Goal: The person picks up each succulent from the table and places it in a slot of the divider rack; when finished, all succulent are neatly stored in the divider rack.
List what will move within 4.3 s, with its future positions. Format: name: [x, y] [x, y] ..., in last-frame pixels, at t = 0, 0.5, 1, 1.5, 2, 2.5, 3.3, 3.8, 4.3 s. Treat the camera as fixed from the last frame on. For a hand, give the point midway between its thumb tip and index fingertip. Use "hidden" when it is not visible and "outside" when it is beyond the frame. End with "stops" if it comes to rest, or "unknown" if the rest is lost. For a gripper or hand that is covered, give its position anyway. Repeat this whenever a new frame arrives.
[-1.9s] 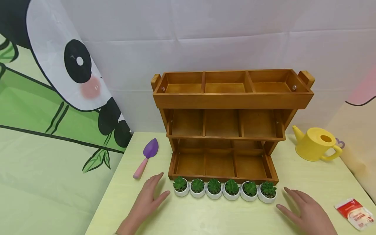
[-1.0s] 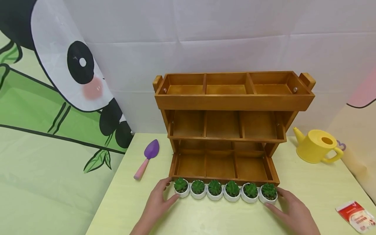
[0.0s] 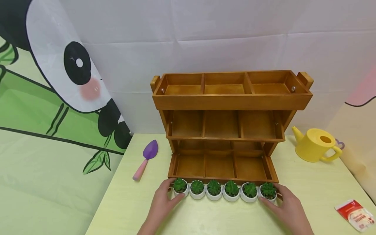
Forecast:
succulent in white pot: [180, 188] [180, 188] [180, 188] [180, 188] [180, 188] [180, 188] [180, 187] [178, 187] [177, 176]
left hand: [175, 185] [176, 185] [176, 185] [177, 185] [177, 185] [176, 186] [177, 186] [174, 185] [174, 176]
right hand: [260, 190] [260, 190] [260, 190] [261, 190] [272, 182] [274, 180] [268, 176] stops

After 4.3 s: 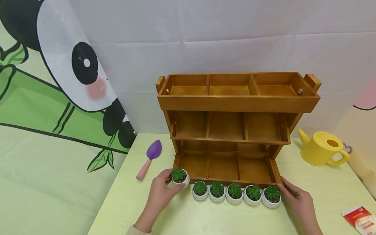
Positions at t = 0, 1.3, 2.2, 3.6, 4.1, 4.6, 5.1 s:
succulent in white pot: [180, 177] [195, 162] stops
left hand: [177, 177] [190, 162] [190, 162] [188, 180] [192, 186] [195, 187] [196, 188]

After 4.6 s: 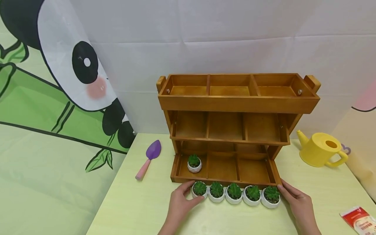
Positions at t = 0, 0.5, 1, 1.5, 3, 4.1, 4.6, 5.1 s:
succulent in white pot: [200, 190] [200, 190] [200, 190] [199, 190] [199, 185] [214, 165] [221, 163] [223, 164]
left hand: [195, 188] [195, 188] [195, 188] [195, 188] [195, 183] [209, 163] [216, 162] [219, 163]

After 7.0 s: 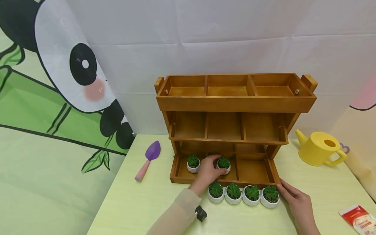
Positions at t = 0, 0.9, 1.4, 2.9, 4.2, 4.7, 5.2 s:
succulent in white pot: [216, 192] [216, 192] [216, 192] [216, 192] [217, 191] [215, 188] [219, 179]
left hand: [218, 163] [213, 173] [210, 185] [211, 190] [211, 190] [210, 187] [213, 178]

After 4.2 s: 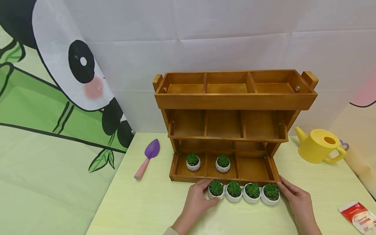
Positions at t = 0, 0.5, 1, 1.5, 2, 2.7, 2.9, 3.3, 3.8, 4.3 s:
succulent in white pot: [216, 189] [215, 185] [219, 177] [232, 166] [241, 162] [252, 159] [254, 161] stops
left hand: [210, 188] [209, 185] [213, 176] [226, 166] [236, 161] [248, 159] [249, 160] stops

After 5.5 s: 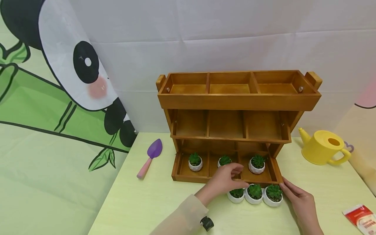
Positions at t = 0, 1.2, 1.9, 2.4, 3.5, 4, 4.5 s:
succulent in white pot: [236, 194] [236, 194] [236, 194] [236, 191] [236, 193] [238, 188] [243, 175]
left hand: [240, 176] [231, 190] [231, 192] [231, 192] [231, 192] [233, 186] [238, 174]

